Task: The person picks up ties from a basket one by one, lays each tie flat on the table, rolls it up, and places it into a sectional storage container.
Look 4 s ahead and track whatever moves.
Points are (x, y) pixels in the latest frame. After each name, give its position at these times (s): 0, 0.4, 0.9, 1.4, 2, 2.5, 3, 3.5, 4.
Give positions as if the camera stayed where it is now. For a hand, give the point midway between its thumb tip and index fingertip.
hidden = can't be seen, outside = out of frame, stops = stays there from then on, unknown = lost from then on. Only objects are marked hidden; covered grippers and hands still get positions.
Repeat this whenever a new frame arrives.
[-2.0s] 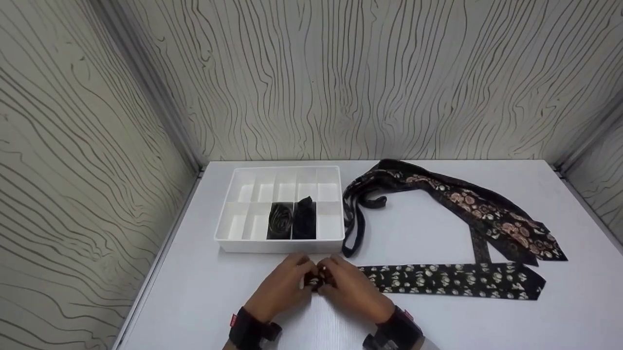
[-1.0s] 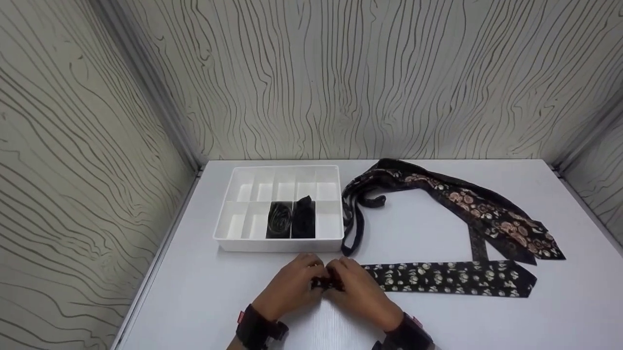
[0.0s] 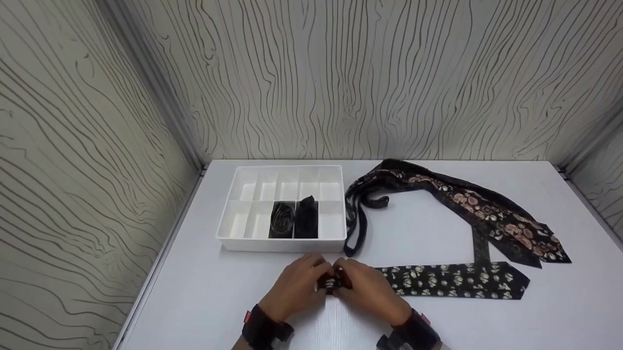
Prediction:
black tie with white flowers: (426, 280) (423, 281) (419, 281) (415, 282) (412, 282) stops
left hand: (337, 289) (343, 290) (341, 289) (344, 291) (345, 290) (347, 293) (350, 293) stops

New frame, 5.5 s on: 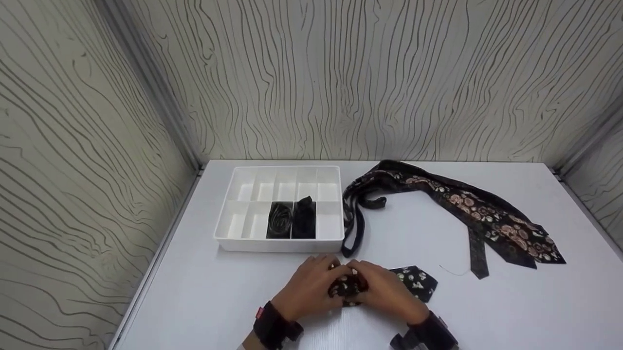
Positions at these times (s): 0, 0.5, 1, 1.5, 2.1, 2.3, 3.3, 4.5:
right hand: (350, 292) (350, 292) (365, 288) (354, 291) (355, 292) stops

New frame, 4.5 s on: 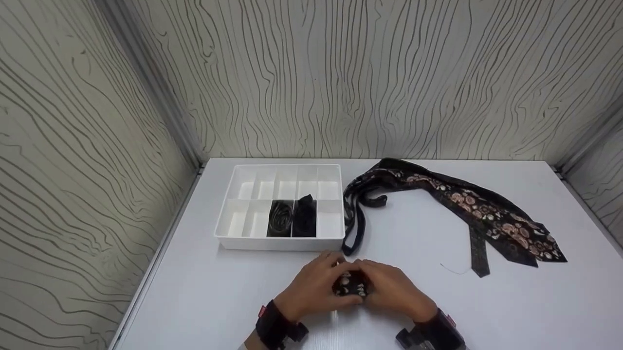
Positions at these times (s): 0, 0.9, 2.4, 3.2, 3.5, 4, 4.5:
black tie with white flowers: (351, 284) (349, 269) (327, 208) (332, 211) (332, 213) stops
left hand: (365, 287) (356, 264) (336, 215) (340, 219) (341, 223) (342, 225) (359, 254)
right hand: (360, 289) (359, 272) (350, 235) (350, 235) (350, 235) (370, 226) (366, 239)

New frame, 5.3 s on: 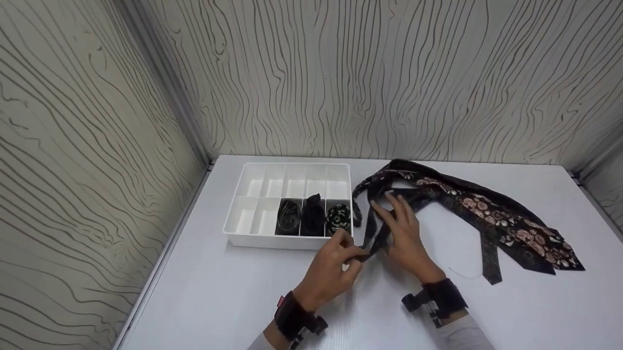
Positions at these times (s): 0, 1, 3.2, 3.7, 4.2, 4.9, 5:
dark gray patterned tie: (435, 195) (405, 224) (398, 283) (397, 279) (397, 279) (388, 278) (374, 277)
left hand: (369, 264) (299, 233) (237, 254) (241, 261) (255, 255) (270, 256) (271, 257)
right hand: (391, 231) (425, 236) (521, 299) (521, 281) (455, 295) (398, 294) (387, 289)

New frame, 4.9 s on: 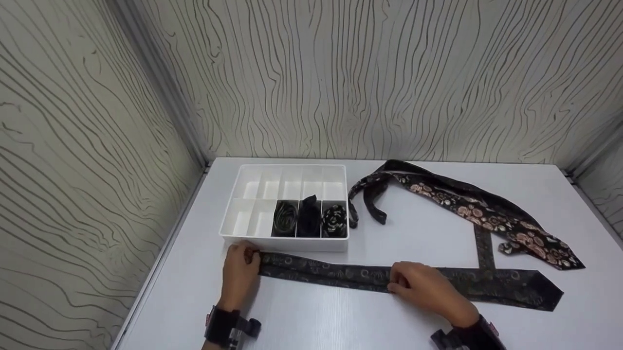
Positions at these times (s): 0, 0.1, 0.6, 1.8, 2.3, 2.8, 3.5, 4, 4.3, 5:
dark gray patterned tie: (385, 278) (370, 277) (427, 278) (412, 281) (413, 280) (416, 280) (416, 282) (420, 283) stops
left hand: (267, 257) (268, 258) (266, 263) (285, 267) (290, 277) (290, 284) (295, 286) (302, 287) (310, 290) (315, 291)
right hand: (394, 294) (383, 289) (373, 289) (297, 284) (297, 278) (300, 283) (297, 284) (304, 288) (311, 288) (319, 287)

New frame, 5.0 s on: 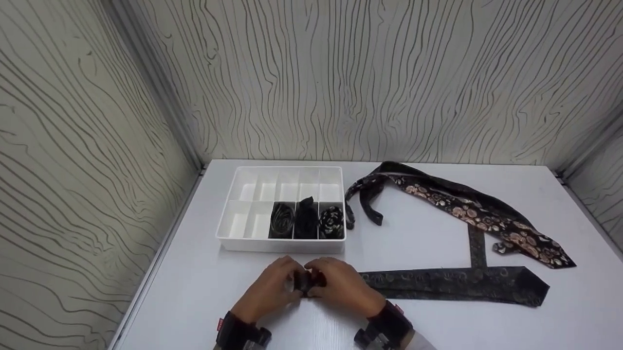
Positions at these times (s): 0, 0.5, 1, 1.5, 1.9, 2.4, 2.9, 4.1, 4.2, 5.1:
left hand: (313, 292) (318, 292) (323, 296) (322, 293) (325, 294) (330, 297) (330, 299) (339, 302) stops
right hand: (317, 288) (319, 293) (326, 295) (336, 295) (330, 294) (333, 298) (336, 302) stops

